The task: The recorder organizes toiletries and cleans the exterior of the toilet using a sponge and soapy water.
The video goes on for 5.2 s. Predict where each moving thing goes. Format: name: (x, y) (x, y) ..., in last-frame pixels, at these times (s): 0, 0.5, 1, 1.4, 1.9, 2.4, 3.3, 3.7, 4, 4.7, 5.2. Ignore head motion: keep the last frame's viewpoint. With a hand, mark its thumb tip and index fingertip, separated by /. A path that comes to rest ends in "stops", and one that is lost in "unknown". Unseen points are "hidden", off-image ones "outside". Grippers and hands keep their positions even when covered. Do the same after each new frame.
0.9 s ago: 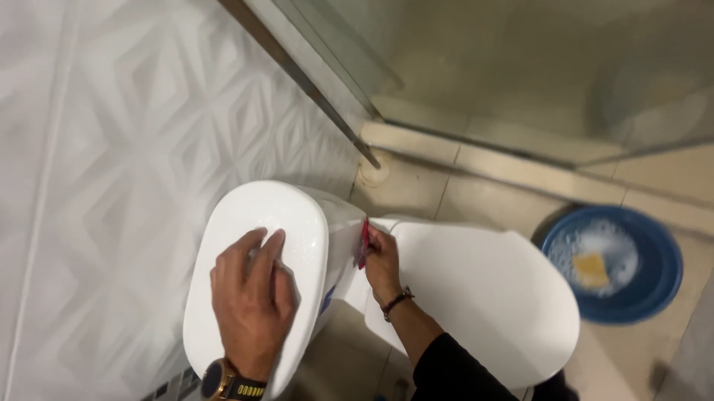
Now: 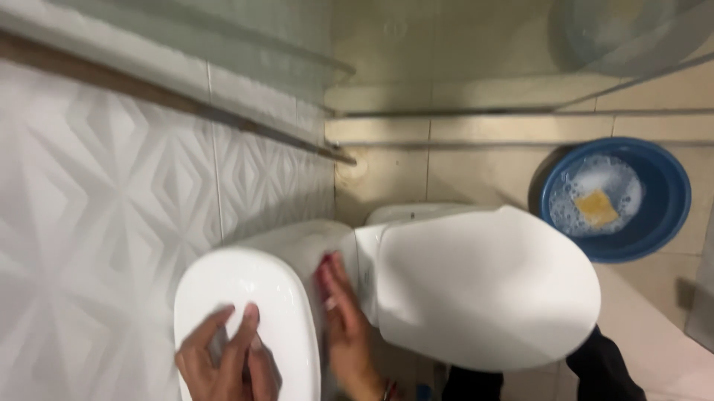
small red cleaning cloth: (325, 275) (341, 236) (302, 240) (280, 235) (276, 220) (235, 231) (303, 222) (263, 221) (280, 220) (320, 241) hidden
left hand: (246, 337)/(252, 310) (247, 331)/(252, 306) (253, 331)/(254, 308) (254, 339)/(254, 311) (263, 335)/(259, 304) (269, 337)/(267, 304) (262, 341)/(261, 312) (263, 333)/(263, 301) (265, 331)/(265, 297) (255, 338)/(255, 303) (266, 336)/(259, 299)
right hand: (324, 311)/(312, 276) (327, 293)/(321, 261) (325, 251)/(307, 232) (306, 247)/(282, 232) (288, 215)/(272, 222) (255, 223)/(240, 239) (317, 218)/(297, 221) (275, 215)/(261, 227) (289, 207)/(277, 222) (323, 252)/(322, 221) (371, 271)/(366, 260)

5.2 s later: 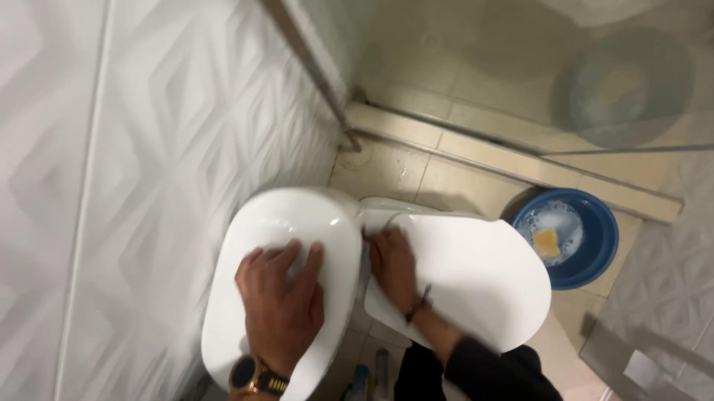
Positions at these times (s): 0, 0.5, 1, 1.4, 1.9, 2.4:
right hand: (372, 253)/(369, 242) (374, 243)/(366, 230) (371, 273)/(362, 265) (360, 297)/(354, 290) (367, 291)/(360, 281) (364, 273)/(357, 253)

